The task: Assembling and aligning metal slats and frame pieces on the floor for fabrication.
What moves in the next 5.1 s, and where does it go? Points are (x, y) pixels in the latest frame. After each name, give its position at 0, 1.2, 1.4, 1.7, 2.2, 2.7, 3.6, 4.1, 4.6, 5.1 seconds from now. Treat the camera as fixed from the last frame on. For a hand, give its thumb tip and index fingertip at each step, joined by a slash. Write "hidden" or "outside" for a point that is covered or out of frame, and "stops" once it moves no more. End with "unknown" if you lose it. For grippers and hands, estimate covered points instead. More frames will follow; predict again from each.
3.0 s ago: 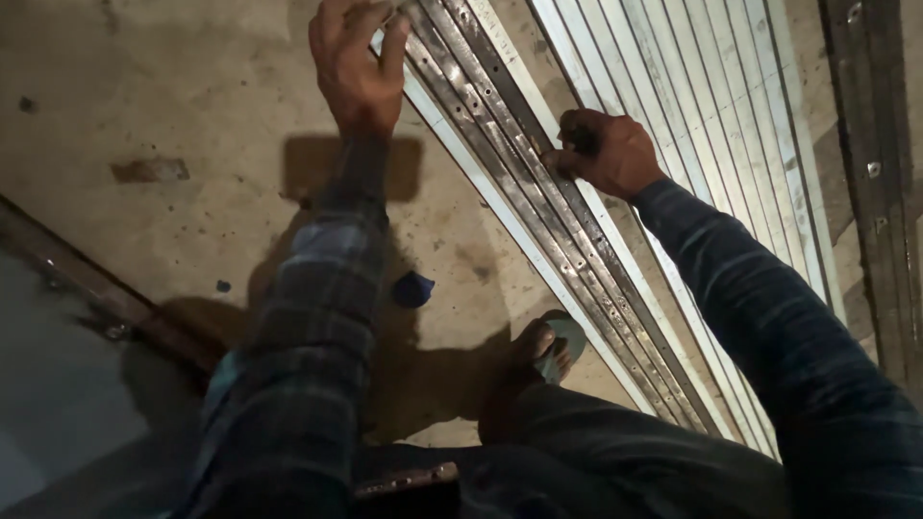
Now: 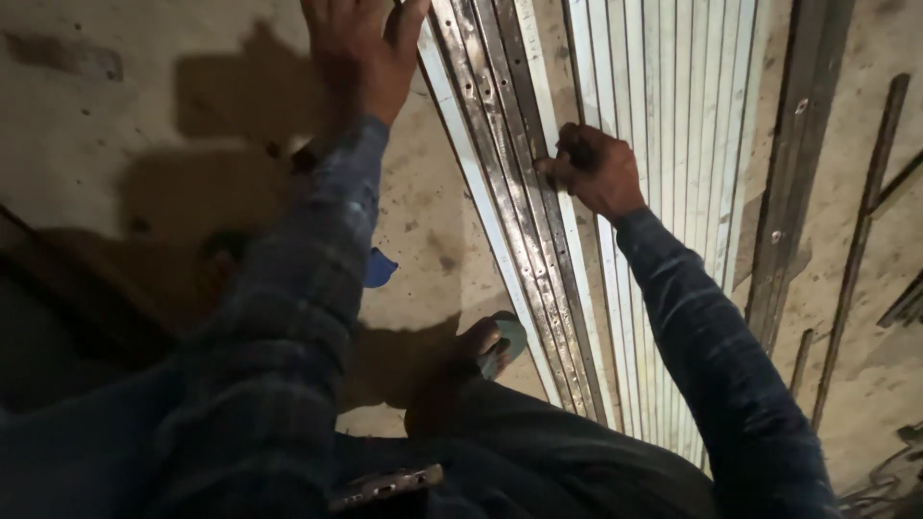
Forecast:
bundle of drilled metal strips: (522, 209) (526, 211) (532, 213) (531, 220) (531, 221) (530, 220) (530, 226) (528, 219) stops

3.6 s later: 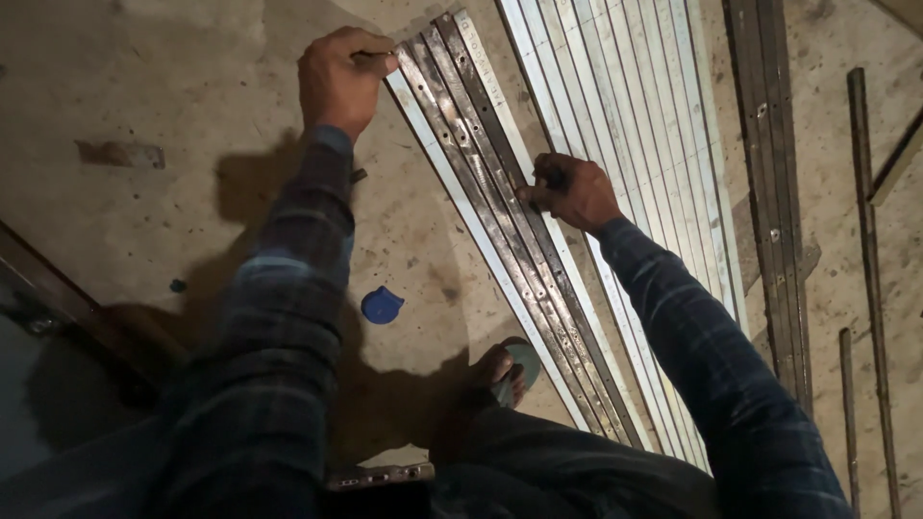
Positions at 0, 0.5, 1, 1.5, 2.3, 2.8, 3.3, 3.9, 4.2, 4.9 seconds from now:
bundle of drilled metal strips: (519, 245) (517, 238) (517, 237) (517, 239) (503, 234) (504, 229) (507, 223) (500, 218) (500, 219) (494, 208)
small dark hand tool: (554, 176) (552, 175) (552, 176) (553, 176) (544, 151) (524, 125) (521, 119) (528, 98) outside (449, 1)
left hand: (390, 58)/(387, 43) (391, 49)/(389, 42) (388, 48)/(388, 44) (397, 57)/(386, 38) (423, 101)/(378, 67) (432, 121)/(384, 92) (463, 131)/(380, 87) (461, 135)/(379, 97) (464, 135)/(377, 99) (464, 132)/(380, 105)
right hand: (522, 192)/(537, 175) (523, 194)/(537, 172) (521, 193)/(537, 171) (523, 193)/(536, 175) (514, 175)/(531, 164) (501, 124)/(513, 108) (499, 124)/(511, 104) (512, 96)/(508, 83) (471, 21)/outside (464, 27)/(464, 0)

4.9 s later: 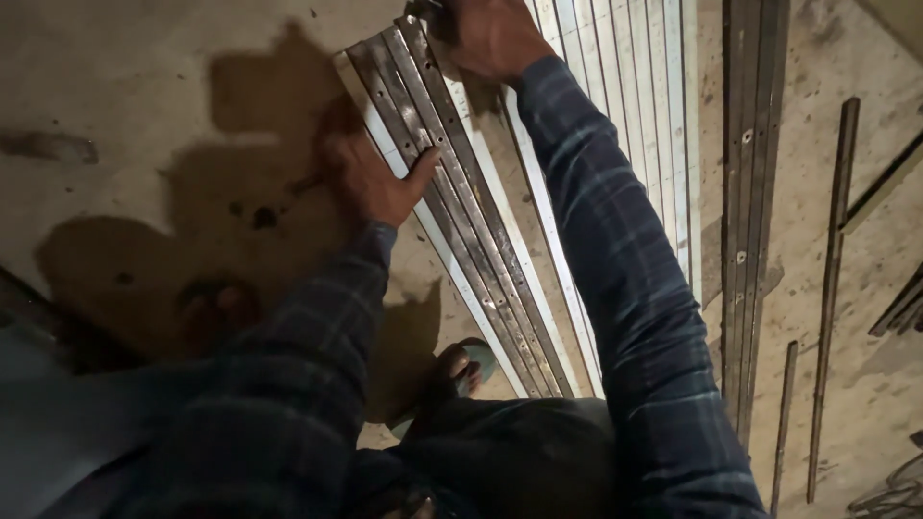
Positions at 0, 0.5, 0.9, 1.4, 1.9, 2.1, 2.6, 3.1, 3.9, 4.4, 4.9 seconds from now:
bundle of drilled metal strips: (464, 228) (465, 232) (462, 230) (461, 234) (465, 233) (469, 229) (467, 231) (469, 244) (525, 381) (511, 367) (451, 325)
small dark hand tool: (433, 14) (434, 15) (444, 20) (444, 22) (450, 25) (475, 32) (491, 49) (550, 111) hidden hidden hidden
left hand: (437, 155)/(352, 117) (437, 156)/(350, 119) (435, 159)/(350, 125) (435, 162)/(349, 123) (403, 144)/(357, 117) (394, 140)/(359, 108) (392, 137)/(355, 102) (396, 136)/(359, 102) (432, 211)/(437, 201) (368, 74)/(373, 46) (274, 62)/(260, 42)
right hand: (446, 44)/(449, 15) (450, 38)/(444, 12) (454, 36)/(455, 17) (438, 36)/(440, 17) (447, 42)/(449, 22) (470, 53)/(461, 26) (464, 68)/(456, 38) (527, 119)/(522, 97) (548, 305)/(559, 282) (478, 417)/(470, 417) (486, 336)/(485, 326)

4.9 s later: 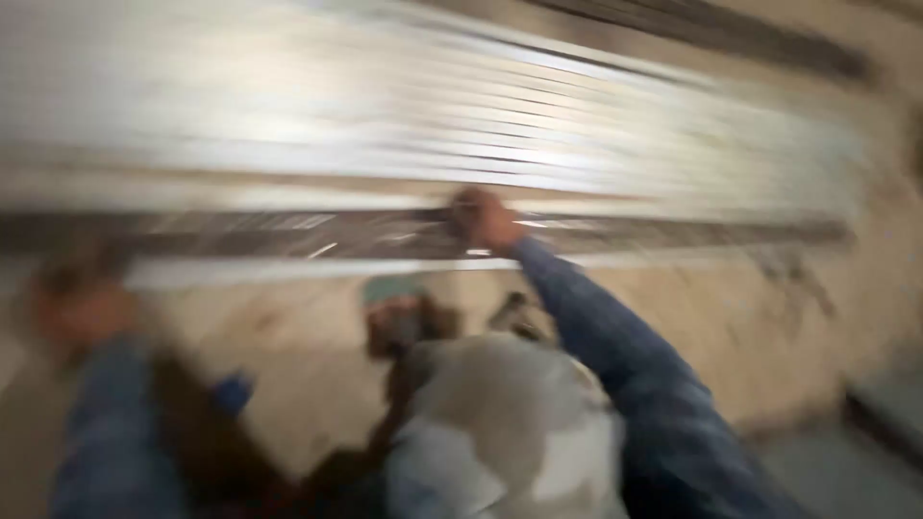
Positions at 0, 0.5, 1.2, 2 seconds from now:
bundle of drilled metal strips: (433, 234) (418, 181) stops
left hand: (129, 231)/(126, 229) (300, 60)/(281, 46) (561, 89)/(593, 28) (574, 87)/(600, 25)
right hand: (453, 213)/(455, 207) (533, 162)/(536, 151) (692, 148)/(712, 144) (713, 94)/(727, 86)

